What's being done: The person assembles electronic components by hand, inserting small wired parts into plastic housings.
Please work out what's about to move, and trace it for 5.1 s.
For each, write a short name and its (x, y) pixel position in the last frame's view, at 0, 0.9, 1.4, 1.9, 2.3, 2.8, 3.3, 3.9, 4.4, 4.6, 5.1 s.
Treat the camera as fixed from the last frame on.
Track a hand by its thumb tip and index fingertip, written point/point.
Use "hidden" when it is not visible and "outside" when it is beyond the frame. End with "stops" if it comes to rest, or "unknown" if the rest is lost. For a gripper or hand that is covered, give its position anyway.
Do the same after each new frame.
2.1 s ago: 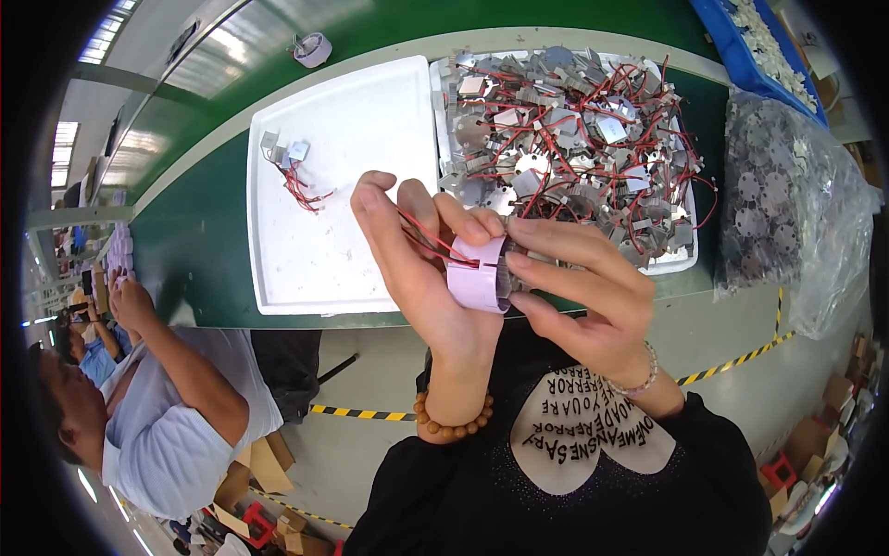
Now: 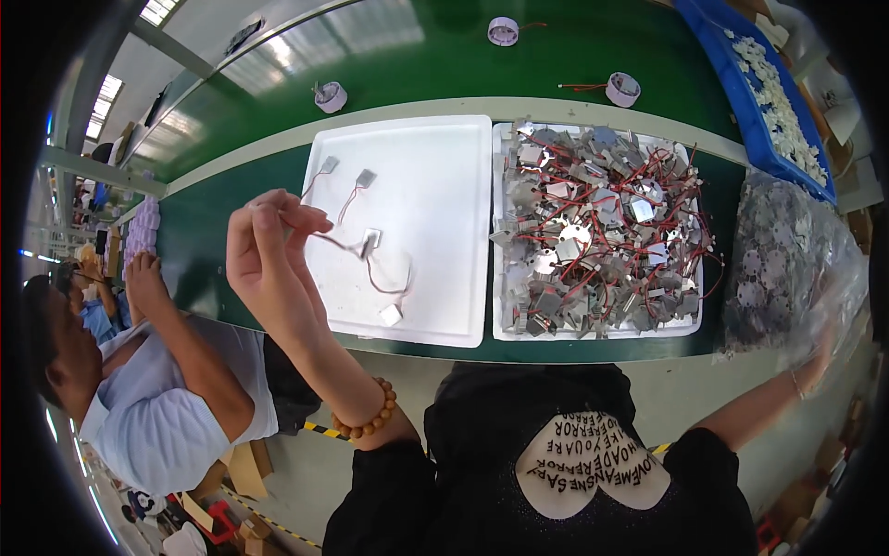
lilac round plastic housing: (503, 31) (503, 31) (503, 31) (503, 31) (503, 31) (503, 31) (503, 31) (503, 31) (503, 31) (503, 31) (378, 52)
notched metal disc: hidden hidden hidden hidden (724, 248) (602, 282) (594, 307) (576, 308) (547, 300) hidden hidden
small square module with red wires: (317, 231) (465, 295) (542, 274) (594, 253) (617, 276) (547, 322) (569, 314) (572, 316) (588, 336) hidden hidden
left hand: (258, 210)/(276, 197) (461, 300)/(455, 283) (533, 281)/(533, 274) (584, 262)/(585, 251) (605, 276)/(606, 274) (573, 312)/(564, 312) (578, 326)/(572, 329) (571, 307)/(563, 253) (549, 356)/(542, 320) (446, 186)/(443, 148) (383, 66)/(379, 45)

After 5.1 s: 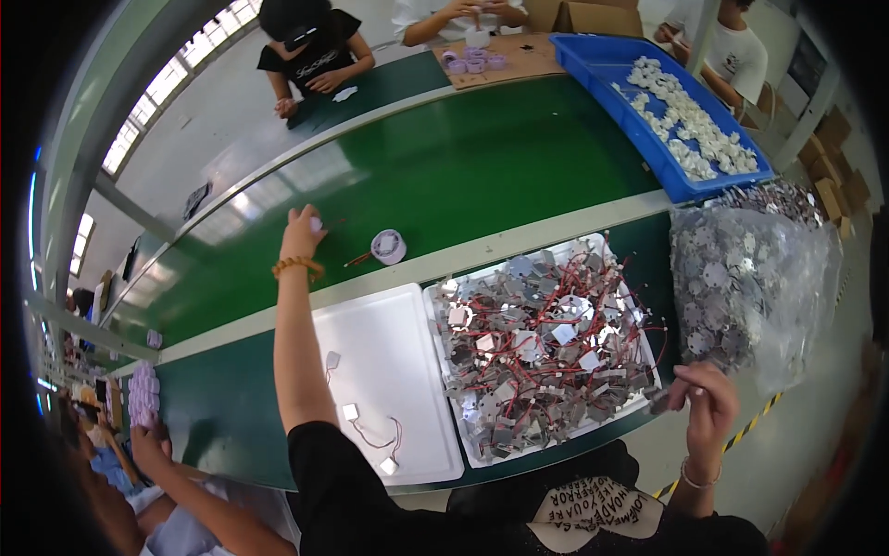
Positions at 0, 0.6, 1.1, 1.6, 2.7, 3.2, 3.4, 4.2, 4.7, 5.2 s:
lilac round plastic housing: (314, 224) (434, 393) (513, 465) (491, 432) (527, 442) (491, 478) (479, 476) (449, 491) (436, 495) (440, 511)
notched metal disc: hidden hidden hidden hidden hidden (532, 470) (504, 463) (468, 475) (445, 502) (447, 522)
small square module with red wires: hidden hidden hidden (523, 431) hidden (514, 467) (513, 466) (472, 492) (449, 505) (449, 525)
left hand: (322, 236)/(313, 215) (408, 383)/(410, 359) (481, 471)/(482, 430) (435, 433)/(458, 385) (531, 453)/(519, 443) (414, 438)/(443, 434) (385, 452)/(404, 435) (372, 457)/(374, 436) (368, 430)/(358, 422) (375, 441)/(379, 447)
right hand: (691, 381)/(676, 368) (530, 485)/(521, 468) (529, 482)/(524, 472) (536, 435)/(540, 423) (546, 449)/(547, 437) (519, 485)/(526, 447) (511, 488)/(516, 455) (483, 514)/(463, 487) (469, 500)/(452, 446) (471, 526)/(439, 477)

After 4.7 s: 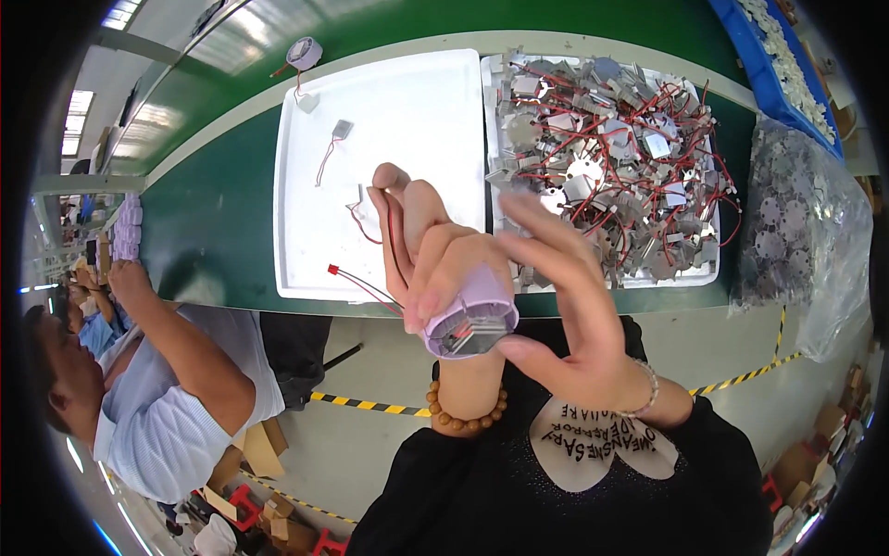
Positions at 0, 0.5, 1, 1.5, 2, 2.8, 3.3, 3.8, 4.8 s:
lilac round plastic housing: (469, 317) (477, 346) (489, 333) (514, 228) outside outside stops
notched metal disc: (474, 334) (484, 368) (506, 355) (545, 234) hidden hidden hidden hidden hidden
small square module with red wires: (479, 341) (486, 374) hidden hidden hidden hidden hidden hidden hidden
small square module with red wires: (342, 129) (342, 129) (342, 129) (342, 129) (340, 127) (326, 237) (374, 183) (378, 202) (625, 244)
left hand: (379, 201)/(372, 172) (392, 208)/(403, 206) (376, 226)/(393, 217) (322, 212)/(315, 199) (339, 172)/(340, 160) (290, 200)/(292, 197) (361, 187)/(370, 181) (371, 206)/(379, 200) (617, 259)/(618, 246)
right hand: (510, 337)/(513, 236) (509, 381)/(485, 284) (495, 377)/(477, 270) (515, 266)/(502, 175) (571, 31)/(575, 1) (859, 299)/(859, 288) (826, 273)/(831, 245) (831, 272)/(836, 251) (670, 234)/(667, 197)

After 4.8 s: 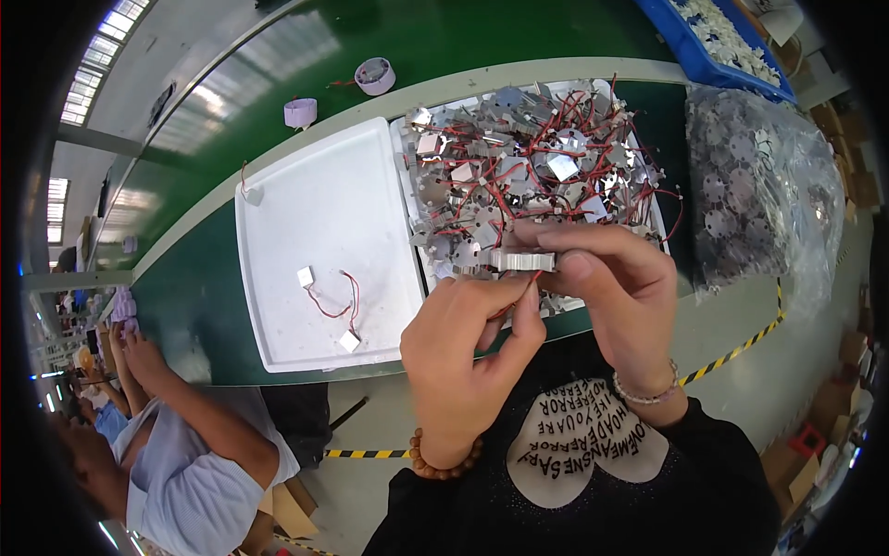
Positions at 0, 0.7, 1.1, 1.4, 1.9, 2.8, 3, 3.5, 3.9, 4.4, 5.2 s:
lilac round plastic housing: (300, 113) (300, 113) (300, 113) (300, 113) (242, 126) (423, 293) (446, 303) (469, 292) (471, 287) (515, 280) (448, 340)
notched metal disc: (518, 260) (511, 294) (465, 333) (442, 345) hidden hidden hidden hidden hidden hidden (499, 358)
small square module with red wires: (529, 281) (548, 305) (514, 327) (483, 345) hidden hidden hidden hidden hidden hidden (506, 381)
left hand: (524, 297)/(515, 288) (502, 315)/(472, 238) (494, 360)/(492, 317) (458, 344)/(444, 293) (260, 133)/(235, 128) (395, 304)/(403, 229) (391, 304)/(413, 235) (403, 295)/(421, 226) (406, 298)/(404, 233) (516, 307)/(502, 263) (344, 281)/(378, 258)
right hand: (565, 264)/(554, 228) (537, 327)/(534, 291) (522, 343)/(514, 332) (636, 345)/(655, 339) (590, 284)/(574, 249) (512, 312)/(495, 280) (522, 306)/(524, 287) (503, 311)/(511, 293) (509, 321)/(514, 295) (534, 301)/(538, 278) (511, 334)/(504, 291)

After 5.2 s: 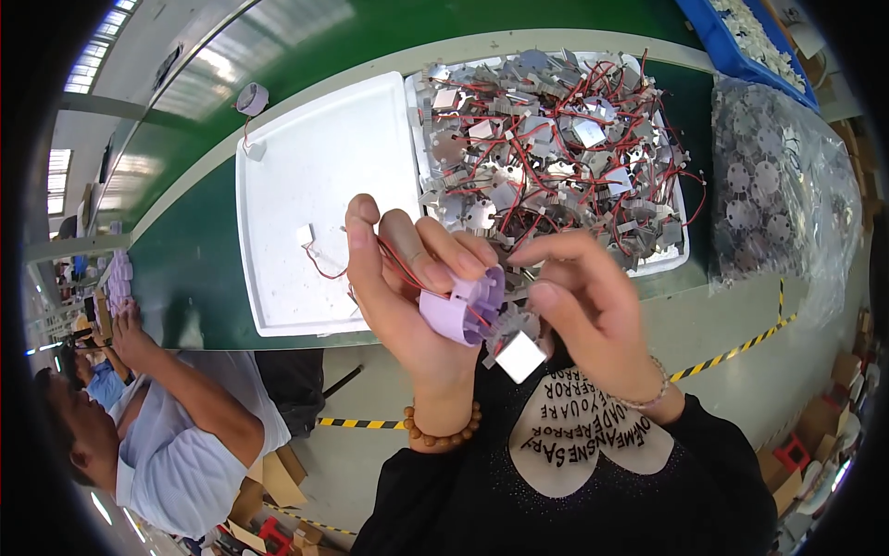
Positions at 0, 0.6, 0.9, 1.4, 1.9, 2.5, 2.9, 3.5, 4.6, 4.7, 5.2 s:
lilac round plastic housing: (463, 304) (463, 302) (470, 310) (466, 199) outside outside stops
notched metal disc: (514, 331) (494, 292) (495, 307) (517, 199) hidden hidden hidden hidden hidden hidden hidden
notched metal disc: hidden hidden hidden hidden hidden hidden hidden hidden (561, 235) (541, 250) hidden
small square module with red wires: (521, 357) (508, 301) (518, 266) (535, 201) hidden hidden hidden hidden hidden hidden hidden
small square module with red wires: (256, 150) (256, 150) (256, 150) (256, 150) (255, 119) (250, 225) (332, 254) (405, 264) (541, 217) (531, 231) (578, 254)
left hand: (346, 234)/(386, 209) (346, 264)/(355, 217) (326, 303)/(328, 253) (293, 220)/(293, 201) (255, 115)/(251, 126) (216, 206)/(223, 198) (294, 229)/(306, 223) (392, 256)/(398, 250) (526, 245)/(520, 205) (508, 254)/(508, 182) (545, 272)/(542, 251)
right hand: (527, 305)/(522, 257) (500, 327)/(502, 281) (489, 345)/(494, 270) (507, 223)/(493, 142) (547, 18)/outside (807, 212)/(804, 188) (811, 198)/(812, 169) (839, 208)/(845, 201) (581, 281)/(588, 242) (576, 287)/(577, 254) (658, 216)/(666, 202)

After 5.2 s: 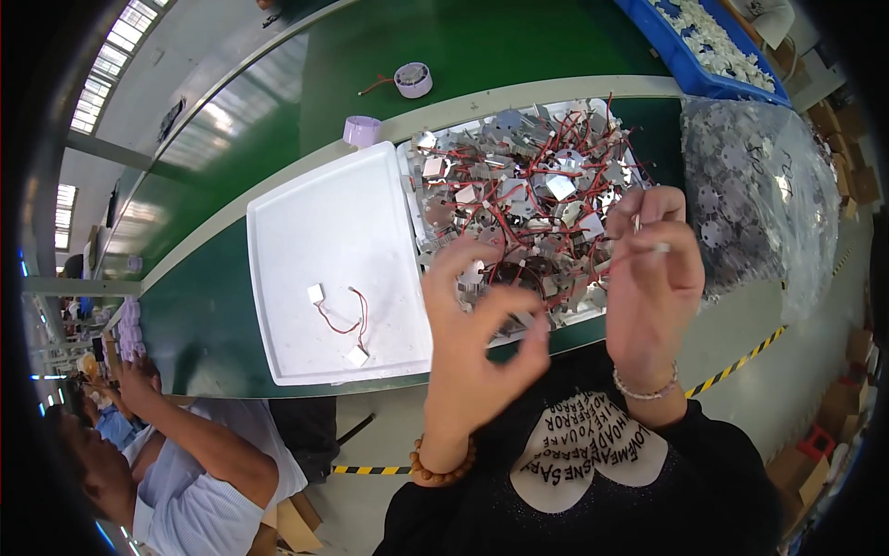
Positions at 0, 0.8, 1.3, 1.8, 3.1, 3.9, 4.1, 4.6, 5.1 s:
lilac round plastic housing: (361, 131) (363, 125) (353, 246) (491, 316) (542, 322) (511, 338) (484, 347) (471, 336) (454, 348)
notched metal disc: hidden hidden hidden hidden hidden hidden (526, 351) (495, 346) (490, 341)
small square module with red wires: (556, 299) hidden hidden hidden hidden hidden hidden (506, 338) (485, 344)
left hand: (531, 316)/(526, 299) (368, 136)/(348, 130) (361, 274)/(303, 220) (460, 343)/(435, 304) (508, 325)/(505, 307) (485, 311)/(483, 298) (396, 281)/(422, 266) (365, 296)/(383, 276) (348, 349)/(358, 314)
right hand: (616, 261)/(619, 249) (596, 318)/(583, 299) (548, 349)/(547, 325) (517, 345)/(521, 325) (564, 338)/(560, 330) (532, 360)/(539, 324) (524, 370)/(522, 315) (522, 393)/(527, 354) (511, 370)/(502, 344)

